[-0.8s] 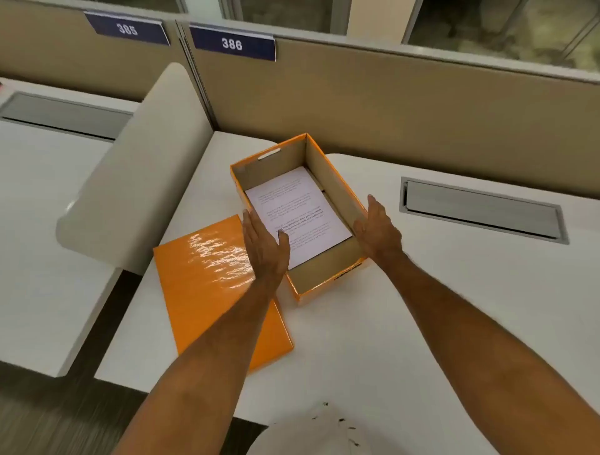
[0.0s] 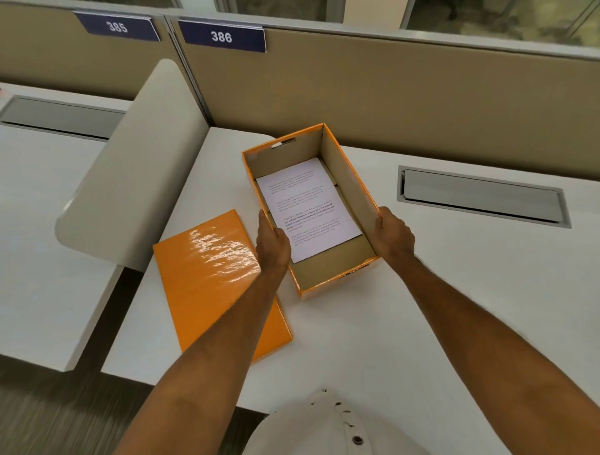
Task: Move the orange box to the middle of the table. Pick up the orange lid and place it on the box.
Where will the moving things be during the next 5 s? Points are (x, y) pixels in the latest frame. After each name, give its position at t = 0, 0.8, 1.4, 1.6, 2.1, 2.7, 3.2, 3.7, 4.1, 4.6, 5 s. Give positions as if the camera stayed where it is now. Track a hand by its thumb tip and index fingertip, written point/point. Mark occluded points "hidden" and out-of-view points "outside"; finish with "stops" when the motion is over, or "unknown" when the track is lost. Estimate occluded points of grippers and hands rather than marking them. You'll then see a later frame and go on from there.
orange cardboard box: (314, 210) (395, 273) (393, 281) (395, 282) (398, 289) stops
glossy orange lid: (218, 286) (218, 286) (218, 286) (218, 286) (218, 286) (221, 293) (225, 288) (241, 232) (341, 206) (406, 267) (401, 281)
left hand: (278, 226)/(260, 210) (353, 277)/(347, 251) (353, 283)/(344, 259) (347, 280)/(333, 258) (246, 296)/(235, 279) (189, 332)/(174, 326) (179, 330)/(188, 329) (202, 279)/(198, 272) (281, 235)/(273, 226) (353, 273)/(348, 265) (352, 291)/(342, 281)
right hand: (381, 216)/(383, 218) (465, 332)/(463, 320) (461, 339)/(462, 326) (448, 330)/(467, 307) (316, 296)/(322, 267) (254, 317)/(268, 291) (262, 297)/(271, 291) (292, 257)/(302, 245) (406, 256)/(409, 247) (479, 315)/(473, 305) (472, 328)/(469, 320)

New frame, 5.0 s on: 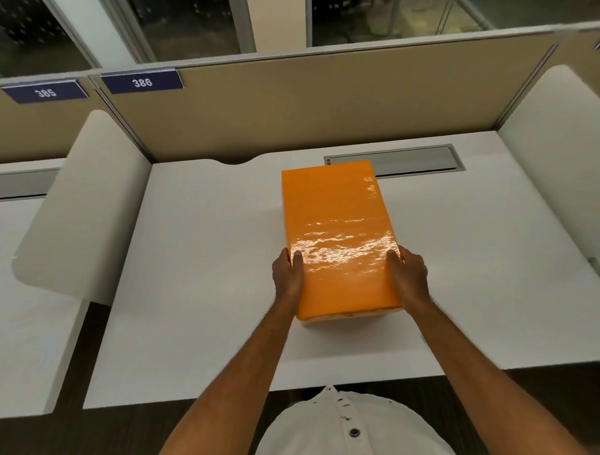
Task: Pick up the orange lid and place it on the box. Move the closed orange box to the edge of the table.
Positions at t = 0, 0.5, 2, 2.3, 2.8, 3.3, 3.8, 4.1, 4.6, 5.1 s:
orange cardboard box: (341, 251) (341, 251) (341, 246) (339, 246) (368, 227) (454, 178) (494, 154) (496, 156) (498, 156) (505, 152)
glossy orange lid: (340, 238) (339, 234) (339, 233) (338, 235) (370, 217) (461, 166) (502, 143) (503, 145) (504, 146) (510, 141)
left hand: (296, 250)/(290, 248) (295, 245)/(287, 246) (293, 228)/(290, 233) (298, 241)/(293, 239) (329, 220)/(322, 218) (423, 170)/(413, 169) (464, 148)/(453, 149) (466, 150)/(455, 151) (467, 150)/(453, 151) (439, 151)/(416, 149)
right hand: (394, 250)/(396, 248) (390, 244)/(393, 243) (378, 214)/(381, 217) (387, 234)/(389, 244) (424, 218)/(420, 231) (519, 162)/(512, 177) (549, 143)/(541, 154) (546, 147)/(538, 156) (544, 149)/(536, 158) (516, 149)/(534, 140)

